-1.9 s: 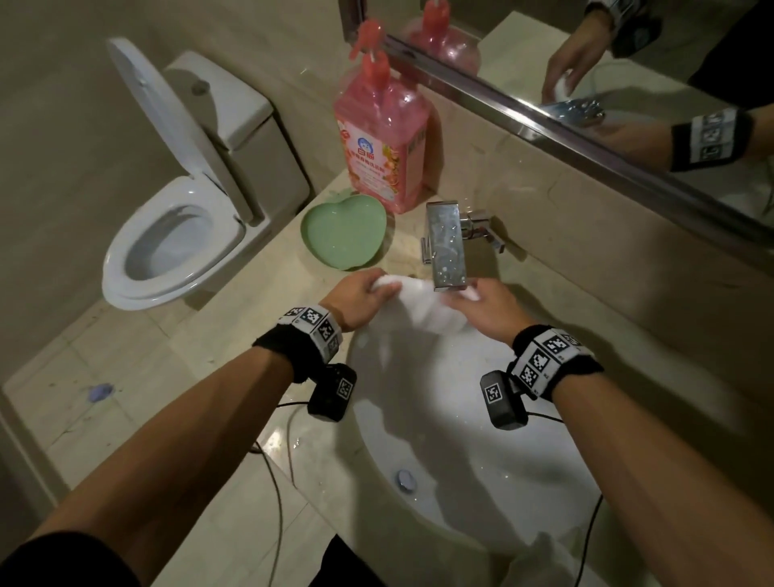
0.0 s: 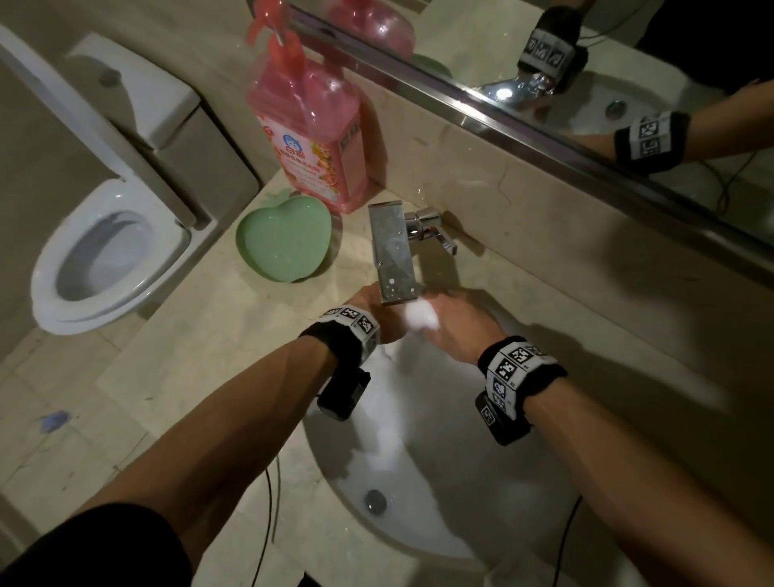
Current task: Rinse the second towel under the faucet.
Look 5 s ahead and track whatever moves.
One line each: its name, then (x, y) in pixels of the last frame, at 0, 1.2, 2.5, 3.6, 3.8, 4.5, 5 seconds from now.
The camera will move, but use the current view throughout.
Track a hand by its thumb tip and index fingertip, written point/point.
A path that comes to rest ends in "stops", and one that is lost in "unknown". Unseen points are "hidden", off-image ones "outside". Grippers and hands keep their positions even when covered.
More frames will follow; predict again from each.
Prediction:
small white towel: (420, 315) (427, 325) (406, 319) (416, 316) (409, 313) (407, 317) (435, 320)
left hand: (435, 323)/(417, 318) (437, 341)/(440, 294) (405, 355)/(399, 304) (425, 319)/(417, 312) (395, 327)/(383, 314) (412, 330)/(399, 286) (410, 300)/(416, 293)
right hand: (421, 326)/(421, 294) (436, 309)/(434, 310) (417, 326)/(407, 298) (413, 329)/(415, 309) (420, 320)/(400, 292) (417, 323)/(425, 316) (443, 298)/(450, 291)

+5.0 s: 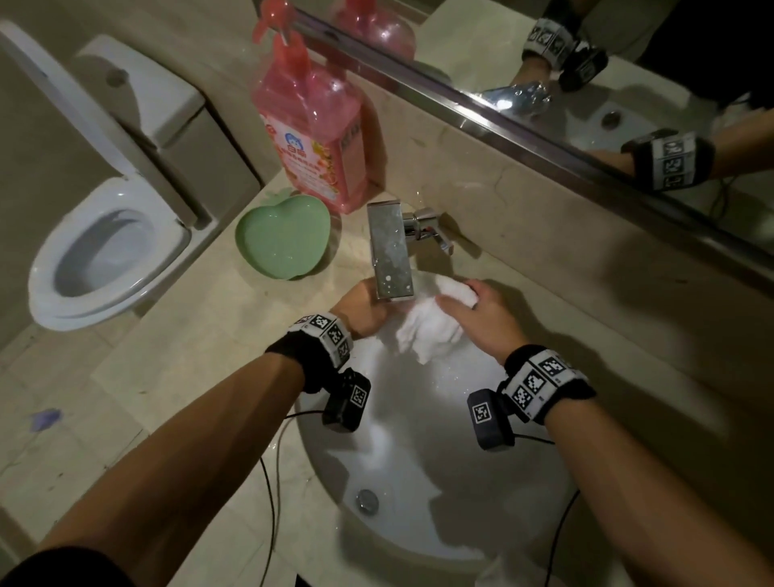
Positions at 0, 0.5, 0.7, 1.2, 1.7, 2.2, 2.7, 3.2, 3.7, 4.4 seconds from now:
small white towel: (431, 320) (377, 326) (377, 326) (414, 322) (402, 319) (400, 316) (414, 319) (394, 318) (385, 326) (412, 333)
left hand: (406, 300)/(412, 293) (346, 319)/(348, 291) (332, 325)/(346, 310) (402, 351)/(392, 305) (389, 323)/(397, 307) (385, 337)/(384, 309) (416, 333)/(427, 297) (388, 334)/(378, 300) (388, 343)/(391, 316) (381, 320)/(379, 305)
right hand: (439, 298)/(446, 291) (412, 310)/(410, 292) (418, 311)/(397, 299) (441, 326)/(412, 313) (403, 348)/(410, 303) (390, 351)/(391, 319) (413, 332)/(417, 333) (394, 340)/(396, 310) (385, 304)/(392, 308) (443, 324)/(443, 327)

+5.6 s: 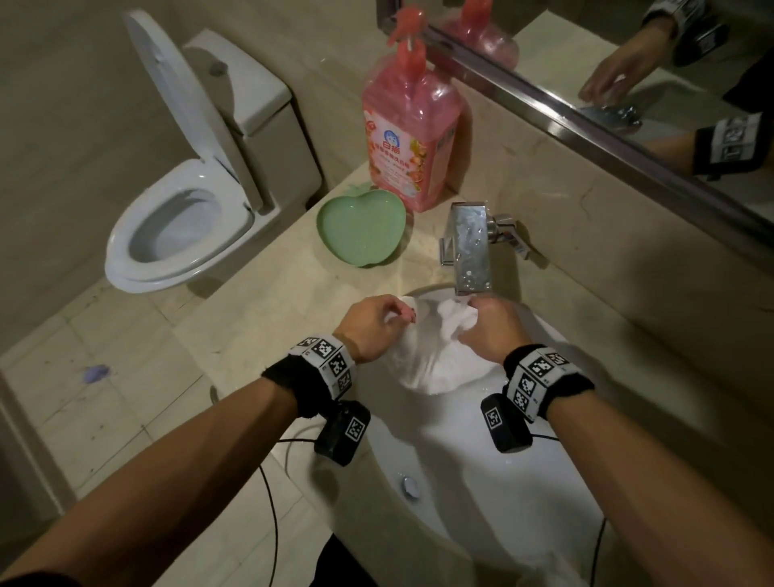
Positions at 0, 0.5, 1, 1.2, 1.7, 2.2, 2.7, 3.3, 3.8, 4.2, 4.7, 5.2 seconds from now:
small white towel: (435, 344) (451, 334) (507, 328) (491, 331) (455, 317) (485, 328) (472, 319) (448, 315) (481, 316) (474, 323) (467, 316) (457, 318)
left hand: (406, 315)/(410, 317) (407, 324)/(421, 311) (462, 302)/(463, 301) (453, 304)/(458, 293) (443, 330)/(443, 296) (470, 320)/(476, 314) (456, 315)/(456, 306) (442, 337)/(440, 289) (459, 319)/(462, 315) (464, 324)/(463, 306) (456, 336)/(443, 307) (445, 314)/(456, 309)
right hand: (459, 332)/(464, 317) (487, 287)/(480, 297) (543, 282)/(528, 298) (530, 297)/(520, 294) (462, 329)/(452, 297) (486, 330)/(481, 315) (464, 346)/(467, 321) (446, 327)/(440, 316) (471, 344)/(476, 305) (466, 338)/(474, 340) (466, 325)/(464, 298) (461, 324)/(466, 299)

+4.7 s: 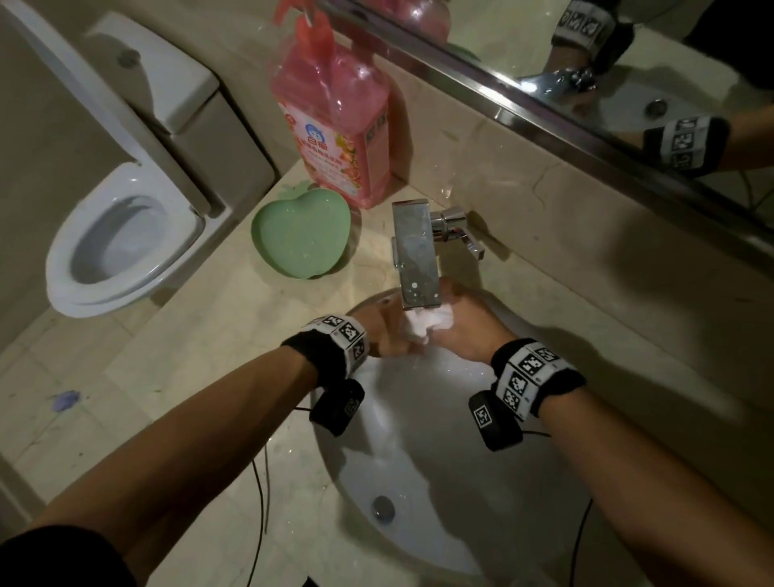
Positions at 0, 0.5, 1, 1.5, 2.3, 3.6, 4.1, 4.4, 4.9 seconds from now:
small white towel: (428, 321) (415, 327) (431, 329) (428, 332) (412, 325) (442, 336) (437, 325) (434, 323) (413, 335)
left hand: (418, 344)/(404, 310) (401, 325)/(413, 316) (438, 329)/(424, 305) (415, 320)/(396, 305) (382, 326)/(375, 299) (426, 335)/(435, 313) (433, 332)/(433, 307) (435, 325)/(447, 305) (419, 318)/(414, 308)
right hand: (426, 332)/(422, 302) (420, 332)/(424, 304) (457, 323)/(444, 321) (451, 319)/(438, 307) (437, 319)/(430, 312) (448, 352)/(458, 327) (425, 339)/(435, 336) (426, 341)/(436, 332) (417, 304)/(436, 290)

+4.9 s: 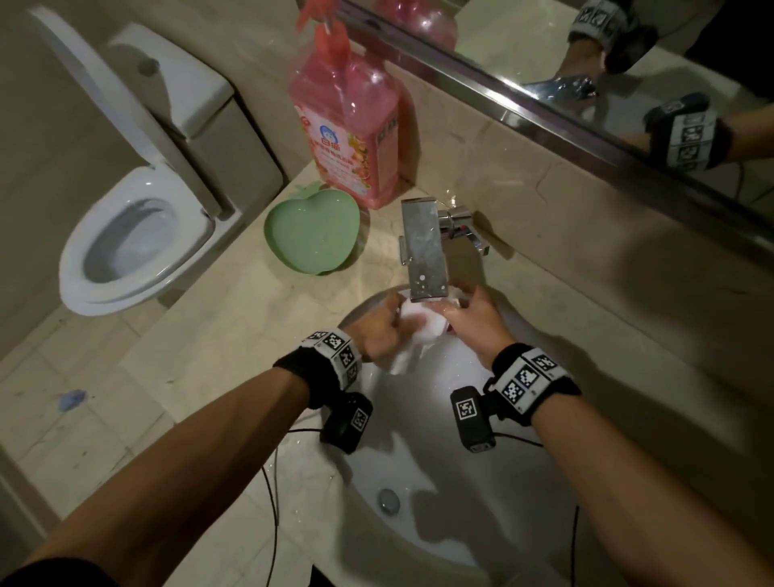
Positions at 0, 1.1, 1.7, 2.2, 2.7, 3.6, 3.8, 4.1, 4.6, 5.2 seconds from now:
small white towel: (420, 329) (446, 330) (426, 325) (421, 326) (445, 321) (441, 317) (444, 318) (435, 319) (412, 319) (453, 315)
left hand: (425, 312)/(421, 304) (428, 300)/(435, 310) (382, 313)/(396, 290) (372, 301)/(388, 304) (425, 354)/(431, 312) unknown
right hand: (424, 299)/(441, 286) (464, 301)/(453, 325) (457, 324)/(448, 298) (459, 323)/(435, 317) (463, 323)/(450, 284) (434, 331)/(439, 324) (440, 332)/(442, 324) (424, 338)/(436, 312) (408, 332)/(413, 294) (473, 320)/(484, 293)

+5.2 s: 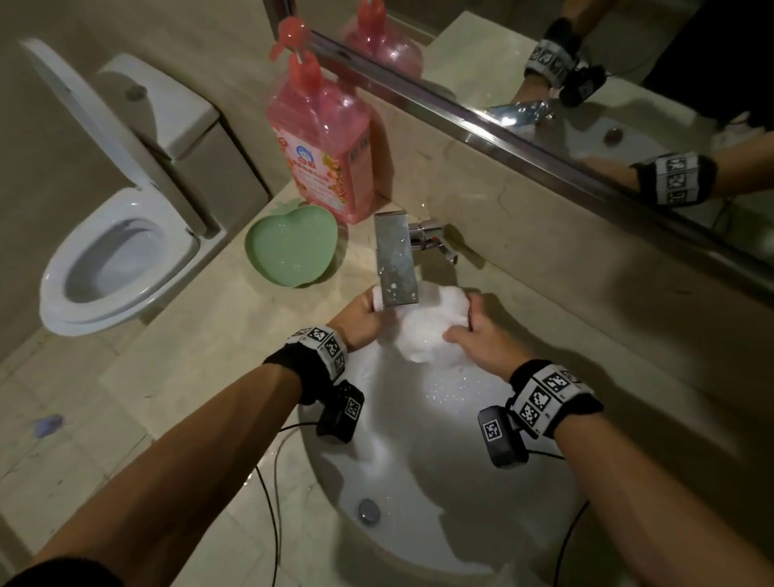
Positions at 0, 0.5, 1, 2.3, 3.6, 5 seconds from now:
small white towel: (426, 323) (403, 332) (378, 336) (412, 327) (418, 326) (397, 340)
left hand: (396, 315)/(405, 297) (364, 324)/(381, 307) (374, 349)/(350, 325) (415, 326)/(411, 319) (402, 329)/(410, 322) (378, 334)/(388, 325)
right hand: (445, 327)/(455, 301) (451, 323)/(433, 320) (404, 338)/(400, 313) (411, 336)/(412, 327) (419, 333)/(431, 326) (392, 347)/(401, 340)

